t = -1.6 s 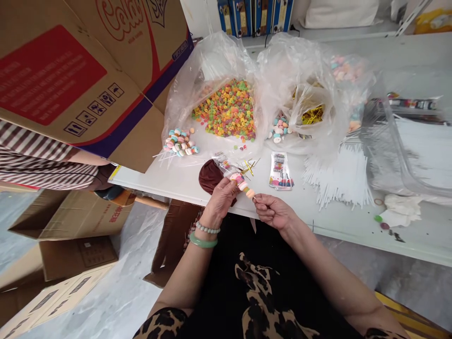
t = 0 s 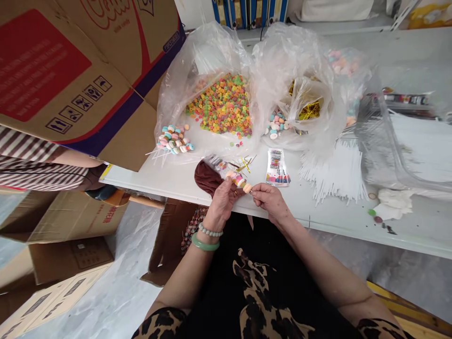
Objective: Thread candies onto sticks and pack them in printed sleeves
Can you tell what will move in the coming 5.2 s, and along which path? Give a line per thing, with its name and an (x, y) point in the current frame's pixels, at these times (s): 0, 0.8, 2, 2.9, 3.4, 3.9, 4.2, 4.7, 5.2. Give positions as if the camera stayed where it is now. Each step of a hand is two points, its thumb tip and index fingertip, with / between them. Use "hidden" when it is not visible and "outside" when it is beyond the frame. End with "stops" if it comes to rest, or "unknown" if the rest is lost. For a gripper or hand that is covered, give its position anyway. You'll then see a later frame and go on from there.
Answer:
pastel candy skewer: (239, 181) (239, 183) (237, 181) (235, 179) (230, 178) (235, 178) (227, 177) (222, 170) (211, 176)
printed clear sleeve: (223, 169) (228, 175) (228, 174) (231, 176) (228, 176) (233, 176) (225, 175) (221, 169) (210, 174)
left hand: (230, 174)/(237, 177) (234, 177)/(233, 178) (238, 179)/(242, 184) (249, 185)/(247, 185) (247, 182)/(245, 183) (252, 188)/(248, 193) (242, 178)/(246, 182) (234, 176)/(240, 183) (226, 174)/(232, 176)
right hand: (251, 193)/(250, 195) (251, 193)/(251, 196) (254, 193)/(250, 195) (249, 190)/(246, 194) (248, 190)/(246, 194) (252, 192)/(246, 181) (250, 193)/(242, 193) (233, 185)/(237, 195) (225, 185)/(222, 191)

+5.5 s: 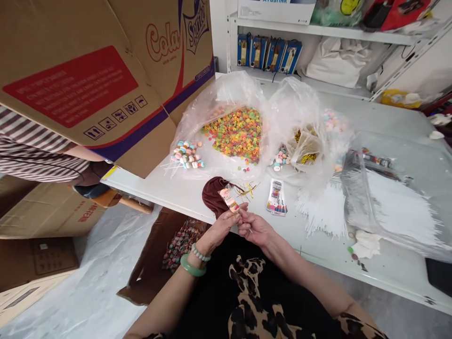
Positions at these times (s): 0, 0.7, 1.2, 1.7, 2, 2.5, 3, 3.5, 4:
pastel candy skewer: (231, 201) (225, 189) (233, 189) (240, 192) (248, 194) (250, 195) (253, 200) (260, 255) hidden
printed clear sleeve: (230, 199) (226, 187) (233, 187) (240, 190) (248, 193) (251, 193) (254, 198) (262, 257) hidden
gold twist tie: hidden (253, 188) (256, 186) (258, 189) (246, 192) (244, 196) (245, 196) (246, 238) hidden
left hand: (242, 215)/(243, 216) (225, 199)/(224, 205) (232, 199)/(229, 203) (239, 201)/(235, 205) (245, 204)/(241, 207) (251, 204)/(247, 209) (250, 209)/(247, 217) (247, 235)/(238, 238) (241, 217)/(238, 222)
right hand: (238, 212)/(239, 216) (257, 186)/(252, 185) (266, 191)/(261, 192) (265, 195)/(262, 192) (256, 200)/(255, 200) (251, 203)/(250, 208) (250, 216)/(249, 206) (251, 234)/(251, 240) (250, 215)/(249, 219)

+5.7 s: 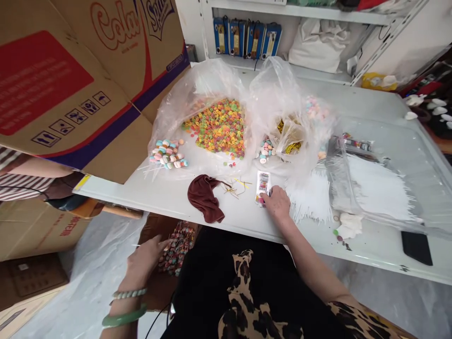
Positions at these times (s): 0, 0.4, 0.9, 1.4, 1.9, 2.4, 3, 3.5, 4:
printed clear sleeve: (263, 186) (266, 189) (222, 194) (143, 196) (145, 198) (140, 197) (175, 138) (189, 135) (180, 163)
pastel candy skewer with blue end: hidden hidden hidden hidden (169, 167) (200, 165) (204, 161) (214, 158) (213, 179)
left hand: (169, 242)/(166, 245) (237, 212)/(238, 212) (235, 195)/(234, 196) (164, 196)/(166, 201) (163, 198)/(164, 201) (162, 196)/(163, 197) (177, 145)/(182, 144) (186, 141)/(187, 144) (200, 167)/(206, 169)
right hand: (266, 194)/(272, 193) (278, 192)/(275, 195) (240, 193)/(242, 197) (169, 179)/(166, 177) (168, 178)/(168, 175) (204, 174)/(207, 175) (211, 170)/(214, 173) (221, 167)/(223, 171) (228, 189)/(228, 194)

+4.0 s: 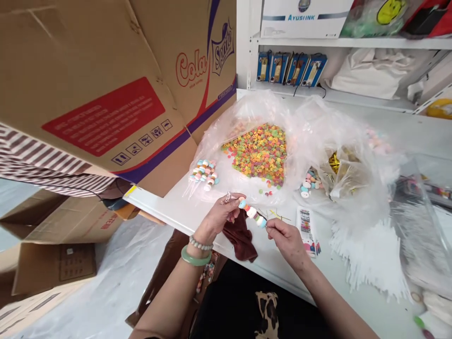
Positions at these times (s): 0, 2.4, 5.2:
printed clear sleeve: (230, 200) (233, 234) hidden
pastel candy skewer with blue end: (252, 213) (252, 252) hidden
left hand: (243, 200)/(246, 200) (244, 230)/(246, 238) unknown
right hand: (269, 229)/(268, 235) (256, 267)/(258, 266) unknown

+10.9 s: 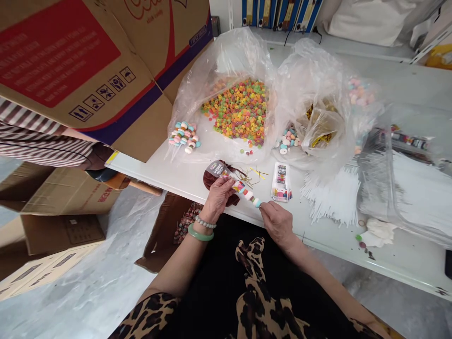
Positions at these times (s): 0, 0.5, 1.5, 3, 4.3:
left hand: (235, 180)/(232, 180) (236, 184)/(233, 183) (240, 186)/(241, 189) (233, 179)/(235, 179) (235, 185)/(239, 189)
right hand: (265, 208)/(262, 214) (259, 209)/(261, 213) (253, 206)/(257, 210) (251, 205)/(253, 206) (252, 203)/(254, 204)

